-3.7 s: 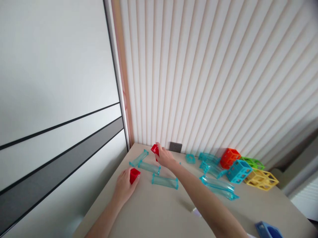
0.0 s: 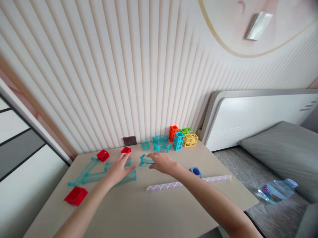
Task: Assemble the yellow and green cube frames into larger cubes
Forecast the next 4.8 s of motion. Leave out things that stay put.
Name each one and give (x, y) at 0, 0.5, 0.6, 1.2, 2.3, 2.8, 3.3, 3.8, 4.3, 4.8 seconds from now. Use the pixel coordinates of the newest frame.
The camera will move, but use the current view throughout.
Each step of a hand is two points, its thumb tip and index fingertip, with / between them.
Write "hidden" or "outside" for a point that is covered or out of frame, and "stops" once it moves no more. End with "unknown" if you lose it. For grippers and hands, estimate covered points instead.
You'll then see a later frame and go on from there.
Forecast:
cyan cube frame: (177, 146) (177, 146) (177, 146) (177, 146) (177, 146) (177, 146) (177, 146) (177, 146) (174, 142) (128, 194)
cyan cube frame: (178, 141) (178, 141) (178, 141) (178, 141) (178, 141) (178, 141) (178, 141) (178, 141) (178, 138) (130, 184)
cyan cube frame: (180, 136) (180, 136) (180, 136) (180, 136) (180, 136) (180, 136) (180, 136) (180, 136) (181, 135) (135, 173)
purple and white snake puzzle: (189, 184) (189, 184) (189, 184) (189, 184) (188, 185) (178, 194) (168, 197) (165, 196) (157, 201) (141, 209)
curved clear teal track: (146, 163) (120, 179) (116, 181) (77, 170) (83, 159) (88, 158) (82, 161) stops
curved clear teal track: (147, 158) (125, 174) (121, 176) (140, 156) (137, 162) stops
left hand: (133, 165)/(132, 154) (122, 180)/(123, 170) (117, 180)/(118, 170) (70, 174)/(68, 171) (76, 162)/(75, 164) (81, 161)/(77, 162) (109, 186)/(112, 177) (133, 207)/(139, 202) (129, 205)/(134, 191) (131, 192)/(127, 173)
right hand: (150, 168)/(148, 157) (131, 184)/(128, 168) (129, 184)/(125, 170) (145, 159)/(144, 151) (165, 195)/(159, 188) (154, 207)/(150, 203) (143, 212)/(137, 205) (172, 161)/(171, 153) (175, 139)/(184, 132) (127, 187)/(133, 168)

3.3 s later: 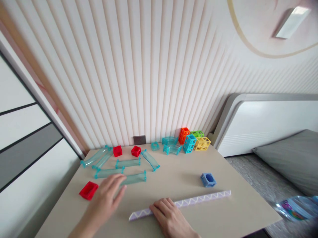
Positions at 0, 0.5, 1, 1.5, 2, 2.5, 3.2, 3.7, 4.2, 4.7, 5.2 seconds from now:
cyan cube frame: (187, 149) (187, 149) (185, 144) (141, 195) (74, 180) (83, 176) (85, 175) (81, 179) (79, 183) stops
cyan cube frame: (189, 144) (189, 144) (190, 141) (142, 189) (142, 158) (137, 145) (133, 154) (125, 154) stops
cyan cube frame: (191, 139) (191, 139) (194, 137) (150, 174) (148, 147) (144, 140) (139, 144) (118, 156) stops
purple and white snake puzzle: (184, 203) (180, 201) (175, 206) (168, 213) stops
wavy clear teal track: (172, 149) (172, 149) (172, 149) (172, 149) (172, 149) (172, 149) (172, 149) (172, 149) (168, 150) (164, 151) (138, 155)
left hand: (122, 184)/(124, 176) (144, 208)/(150, 203) (141, 206)/(147, 192) (144, 193)/(142, 173) (80, 177)/(81, 174) (87, 174)/(88, 173) (93, 170)/(93, 170) (84, 171)/(87, 170) (123, 182)/(127, 179) (131, 192)/(135, 190) (130, 191)/(135, 188)
right hand: (155, 214)/(149, 207) (184, 164)/(184, 156) (187, 141)/(196, 135) (143, 188)/(147, 169) (144, 154)/(149, 143) (141, 145)/(143, 134) (135, 141)/(136, 140) (121, 157)/(117, 154) (170, 152)/(170, 144) (168, 156)/(165, 149) (142, 157)/(140, 151)

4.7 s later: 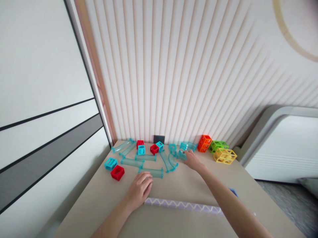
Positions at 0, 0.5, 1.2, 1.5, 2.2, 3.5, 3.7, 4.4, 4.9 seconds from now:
purple and white snake puzzle: (195, 207) (195, 207) (195, 207) (195, 207) (195, 207) (195, 207) (195, 207) (188, 206) (191, 208)
wavy clear teal track: (182, 155) (157, 152) (145, 168) stops
bent clear teal track: (188, 147) (188, 147) (194, 147) (184, 148) (184, 149) (163, 143) (158, 147) (162, 152) (162, 152)
bent clear teal track: (188, 144) (188, 144) hidden hidden hidden hidden hidden (169, 141) (168, 141)
left hand: (150, 183)/(154, 183) (150, 183)/(154, 181) (149, 183)/(153, 181) (150, 183)/(155, 182) (150, 184)/(154, 183) (149, 185)/(154, 184) (149, 185)/(154, 182) (156, 207)/(158, 194) (153, 206)/(158, 199)
right hand: (186, 161)/(183, 153) (161, 156)/(159, 149) (179, 145)/(177, 141) (187, 149)/(187, 144) (186, 152)/(187, 148) (167, 147)/(166, 146) (163, 146)/(161, 144) (172, 144)/(173, 144) (170, 143)/(169, 142)

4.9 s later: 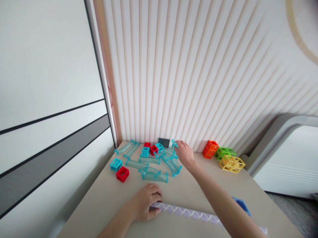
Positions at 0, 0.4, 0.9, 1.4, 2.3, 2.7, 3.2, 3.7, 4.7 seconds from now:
purple and white snake puzzle: (201, 216) (198, 214) (179, 208) (168, 198) (175, 177) (174, 147) (173, 139) (168, 150) (182, 141)
bent clear teal track: (174, 144) (147, 159) (136, 159) (136, 159) hidden hidden hidden hidden hidden
left hand: (158, 212)/(163, 204) (158, 211)/(161, 204) (159, 209)/(161, 203) (153, 198)/(156, 196) (157, 177)/(156, 167) (165, 147)/(162, 144) (172, 143)/(171, 136) (168, 144)/(163, 146) (176, 144)/(167, 136)
right hand: (176, 147)/(175, 145) (151, 151)/(152, 151) (141, 142)/(144, 140) (165, 186)/(162, 178) (190, 189)/(183, 178) (184, 152)/(181, 143) (187, 147)/(180, 145) (179, 154)/(178, 147) (192, 143)/(180, 151)

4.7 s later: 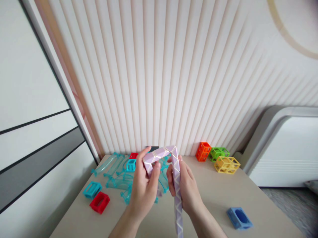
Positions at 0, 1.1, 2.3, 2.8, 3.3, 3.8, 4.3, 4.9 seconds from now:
purple and white snake puzzle: (169, 151) (167, 152) (146, 154) (156, 171) (145, 153) (147, 160) (145, 161) (142, 158)
left hand: (157, 162)/(148, 150) (160, 168)/(167, 153) (146, 158)/(146, 156) (146, 168)/(151, 156) (153, 157)/(154, 151) (156, 161)/(155, 163) (155, 162)/(156, 161) (146, 159)/(152, 159)

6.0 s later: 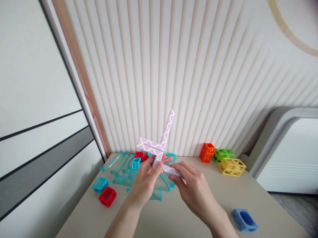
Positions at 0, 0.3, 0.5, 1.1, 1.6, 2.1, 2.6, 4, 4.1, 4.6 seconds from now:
purple and white snake puzzle: (158, 149) (161, 151) (158, 150) (155, 154) (159, 158) (152, 157) (160, 164) (166, 163) (166, 164) (162, 165)
left hand: (162, 161)/(167, 155) (160, 161)/(168, 156) (158, 158)/(166, 156) (164, 167)/(165, 161) (168, 171)/(166, 166) (163, 164)/(161, 161) (170, 173)/(167, 166) (171, 163)/(170, 167) (173, 168)/(169, 170) (170, 171)/(166, 174)
right hand: (170, 173)/(169, 170) (170, 178)/(170, 173) (168, 177)/(167, 172) (172, 176)/(172, 170) (175, 180)/(174, 174) (172, 175)/(168, 166) (173, 173)/(176, 184) (183, 158)/(181, 168) (185, 158)/(183, 169) (181, 157)/(180, 167)

